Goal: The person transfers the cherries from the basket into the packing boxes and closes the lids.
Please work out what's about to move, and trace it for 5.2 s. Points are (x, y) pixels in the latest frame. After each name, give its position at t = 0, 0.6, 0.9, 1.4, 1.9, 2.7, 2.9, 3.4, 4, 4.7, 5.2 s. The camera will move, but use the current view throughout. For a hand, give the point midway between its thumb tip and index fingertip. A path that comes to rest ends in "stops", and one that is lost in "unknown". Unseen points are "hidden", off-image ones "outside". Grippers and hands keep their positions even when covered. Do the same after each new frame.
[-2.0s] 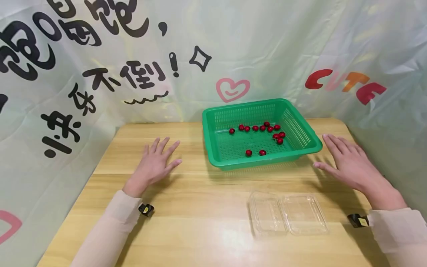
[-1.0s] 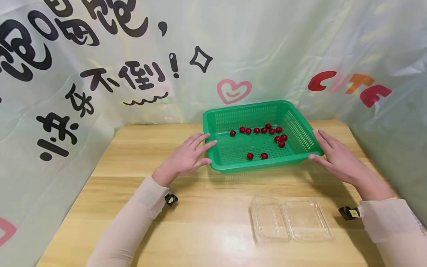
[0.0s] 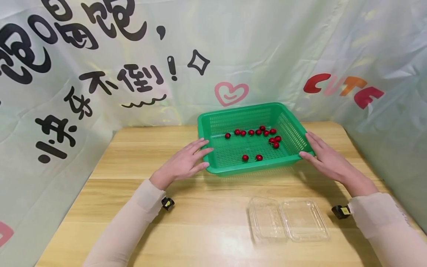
green plastic basket: (255, 139) (246, 142) (240, 144) (234, 150) (234, 150) (223, 153) (220, 153) (219, 154) (217, 156) stops
left hand: (214, 157) (206, 164) (201, 171) (199, 180) (199, 175) (197, 188) (199, 190) (206, 190) (215, 197) (181, 164) (176, 166)
right hand: (309, 144) (299, 146) (293, 146) (287, 153) (276, 168) (270, 158) (268, 155) (263, 156) (259, 157) (256, 153) (251, 159)

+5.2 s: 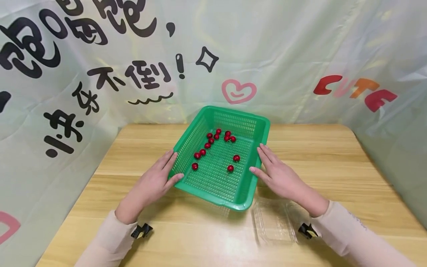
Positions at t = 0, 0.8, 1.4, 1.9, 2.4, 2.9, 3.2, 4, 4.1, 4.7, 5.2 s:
clear plastic clamshell box: (292, 221) (292, 221) (292, 221) (292, 221) (292, 221) (291, 221) (298, 215) (310, 192) (308, 192) (308, 190) (302, 187)
left hand: (182, 165) (182, 179) (181, 150) (187, 145) (185, 144) unknown
right hand: (259, 159) (257, 149) (260, 146) (263, 151) (275, 178) (280, 203) (286, 204) (292, 182) (294, 181) (294, 198) (293, 206)

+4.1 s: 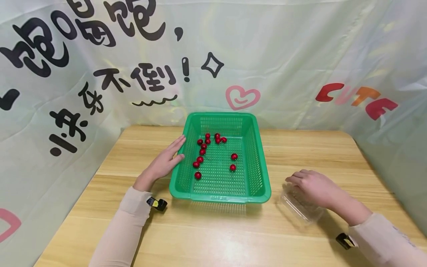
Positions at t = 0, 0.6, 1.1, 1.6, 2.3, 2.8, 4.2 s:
green plastic basket: (221, 156) (220, 157) (219, 165) (219, 171) (223, 173) stops
clear plastic clamshell box: (310, 197) (310, 194) (305, 192) (300, 183) (294, 168) (283, 163) (286, 166)
left hand: (187, 146) (188, 147) (185, 154) (186, 158) (190, 160) stops
right hand: (295, 186) (296, 203) (295, 211) (296, 206) (294, 190) (292, 184) (280, 159)

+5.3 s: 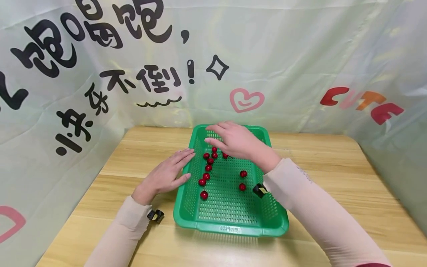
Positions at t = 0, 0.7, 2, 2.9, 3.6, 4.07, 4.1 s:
red cherry: (206, 177) (206, 177) (208, 175) (215, 164) (244, 150) (265, 147) (267, 147)
right hand: (210, 137) (204, 151) (210, 180) (216, 167) (246, 155) (266, 151) (267, 151)

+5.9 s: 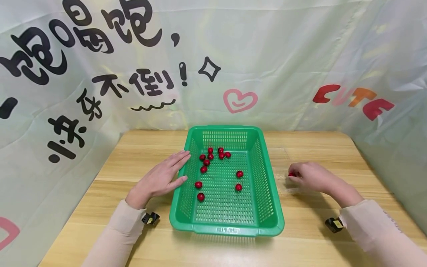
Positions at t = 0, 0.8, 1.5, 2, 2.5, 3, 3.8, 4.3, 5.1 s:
right hand: (293, 178) (291, 176) (264, 148) (229, 141) (208, 149) (202, 158) (204, 169) (205, 171) (209, 177)

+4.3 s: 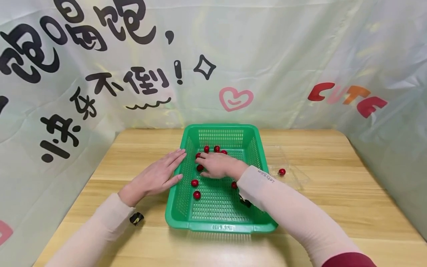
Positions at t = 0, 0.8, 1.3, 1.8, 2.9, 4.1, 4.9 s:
red cherry: (200, 168) (203, 172) (204, 173) (202, 168) (208, 157) (255, 141) (285, 155)
right hand: (201, 170) (205, 176) (207, 176) (204, 171) (213, 159) (261, 143) (287, 159)

